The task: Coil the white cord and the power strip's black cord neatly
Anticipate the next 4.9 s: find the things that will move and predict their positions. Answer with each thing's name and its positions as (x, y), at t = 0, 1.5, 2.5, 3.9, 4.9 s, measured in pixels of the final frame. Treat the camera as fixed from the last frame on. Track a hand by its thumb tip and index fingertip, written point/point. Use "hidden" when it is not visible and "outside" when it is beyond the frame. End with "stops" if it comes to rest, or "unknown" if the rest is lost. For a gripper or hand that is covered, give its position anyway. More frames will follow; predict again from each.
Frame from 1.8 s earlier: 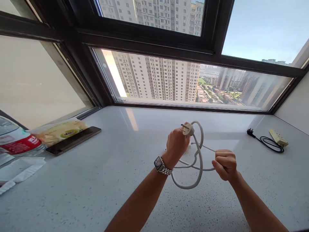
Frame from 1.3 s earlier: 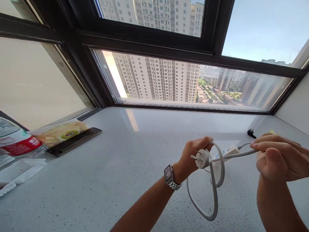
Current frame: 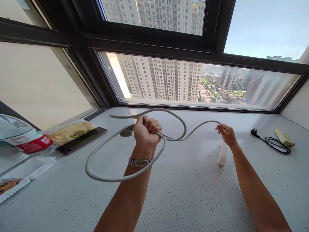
white power strip with white cord: (167, 137) (208, 169) (187, 152) (201, 138) (195, 140)
left hand: (143, 115)/(144, 121) (217, 155)/(213, 144) (184, 131)/(184, 132) (204, 130)/(194, 146) (194, 124)/(191, 117)
right hand: (217, 125)/(216, 131) (218, 137)/(217, 153) (188, 151)/(187, 156) (213, 125)/(213, 137) (210, 127)/(209, 119)

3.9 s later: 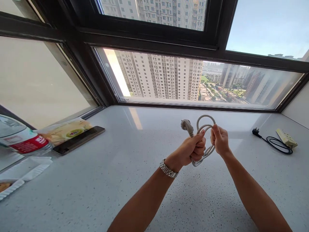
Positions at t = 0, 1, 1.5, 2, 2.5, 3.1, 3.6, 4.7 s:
white power strip with white cord: (203, 139) (196, 140) (196, 143) (199, 147) (205, 147) (195, 144) (196, 141) (197, 145)
left hand: (205, 130)/(196, 146) (195, 124)/(193, 117) (195, 123)/(194, 115) (203, 130)/(201, 136) (205, 129)/(197, 148) (179, 113)/(176, 134) (180, 114)/(176, 133) (186, 118)/(186, 131)
right hand: (215, 125)/(215, 137) (212, 127)/(211, 118) (212, 127)/(209, 119) (215, 121)/(212, 127) (224, 124)/(218, 136) (224, 141)/(216, 152) (220, 120)/(220, 136) (217, 134)/(211, 135)

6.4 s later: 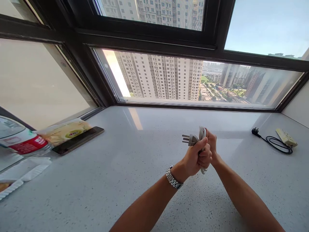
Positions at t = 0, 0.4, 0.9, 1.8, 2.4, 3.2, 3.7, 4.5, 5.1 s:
white power strip with white cord: (202, 140) (196, 142) (194, 146) (201, 146) (200, 146) (199, 148) (199, 148) (198, 150) (191, 150)
left hand: (206, 138)/(198, 156) (186, 120)/(185, 132) (184, 118)/(186, 126) (195, 127)/(191, 145) (194, 127)/(190, 146) (190, 128)/(191, 145) (189, 129)/(191, 147) (189, 126)/(190, 144) (189, 125)/(188, 135)
right hand: (203, 129)/(204, 140) (209, 120)/(207, 133) (205, 132)/(201, 138) (218, 124)/(212, 139) (216, 131)/(208, 143) (210, 127)/(204, 142) (211, 130)/(204, 143) (209, 129)/(201, 142) (203, 130)/(197, 139)

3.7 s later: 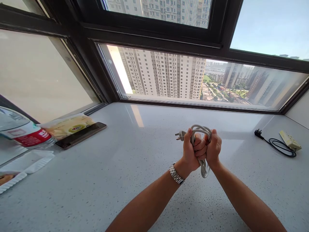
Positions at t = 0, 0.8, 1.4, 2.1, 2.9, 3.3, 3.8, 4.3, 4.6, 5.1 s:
white power strip with white cord: (201, 147) (201, 150) (193, 149) (193, 150) (192, 148) (194, 141) (195, 140) (198, 140) (200, 138) (202, 137)
left hand: (192, 128)/(193, 146) (192, 125)/(192, 143) (191, 124)/(190, 134) (191, 131)/(189, 135) (189, 135)/(184, 143) (188, 138)/(178, 142) (191, 152)/(195, 133) (193, 151)/(196, 136) (196, 148)/(195, 135) (190, 148)/(191, 131)
right hand: (214, 129)/(206, 143) (212, 128)/(203, 141) (205, 129)/(199, 139) (204, 131)/(203, 139) (180, 154)/(186, 144) (195, 153)/(189, 148) (199, 151)/(191, 143) (204, 149)/(200, 141) (207, 145)/(203, 132) (190, 142)/(192, 135)

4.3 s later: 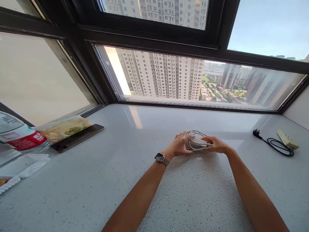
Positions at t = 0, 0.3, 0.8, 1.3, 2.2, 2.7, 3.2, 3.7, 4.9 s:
white power strip with white cord: (197, 141) (199, 138) (200, 137) (203, 137) (247, 126) stops
yellowish power strip with black cord: (284, 143) (284, 143) (284, 143) (284, 143) (284, 143) (291, 156) (252, 181) (237, 176) (289, 176)
left hand: (192, 152)/(195, 137) (194, 149)/(194, 135) (189, 149)/(190, 132) (180, 129)/(184, 135) (185, 134)/(186, 137) (185, 135)/(187, 138) (212, 165)/(202, 170) (181, 146)/(179, 151) (167, 141)/(163, 138)
right hand: (203, 150)/(199, 141) (206, 145)/(202, 133) (189, 143)/(190, 136) (183, 153)/(184, 147) (267, 141)/(269, 140) (266, 152)/(269, 158) (210, 167)/(213, 172) (198, 164)/(199, 157) (252, 147)/(253, 152)

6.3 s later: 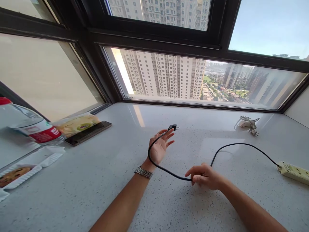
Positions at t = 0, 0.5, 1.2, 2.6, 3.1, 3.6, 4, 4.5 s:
yellowish power strip with black cord: (289, 170) (291, 171) (292, 174) (244, 168) (240, 178) (228, 175) (211, 172) (216, 181)
left hand: (157, 132)/(168, 131) (169, 138)/(169, 132) (138, 127)/(140, 134) (148, 129)/(148, 140) (191, 147)/(185, 160) (198, 147)/(195, 155) (194, 147)/(188, 156) (210, 165)/(200, 172)
right hand: (192, 179)/(185, 177) (200, 161)/(212, 169) (219, 152)/(230, 159) (211, 163)/(214, 169) (208, 148)/(206, 158) (199, 157)/(193, 158) (222, 142)/(220, 135) (217, 145)/(214, 137)

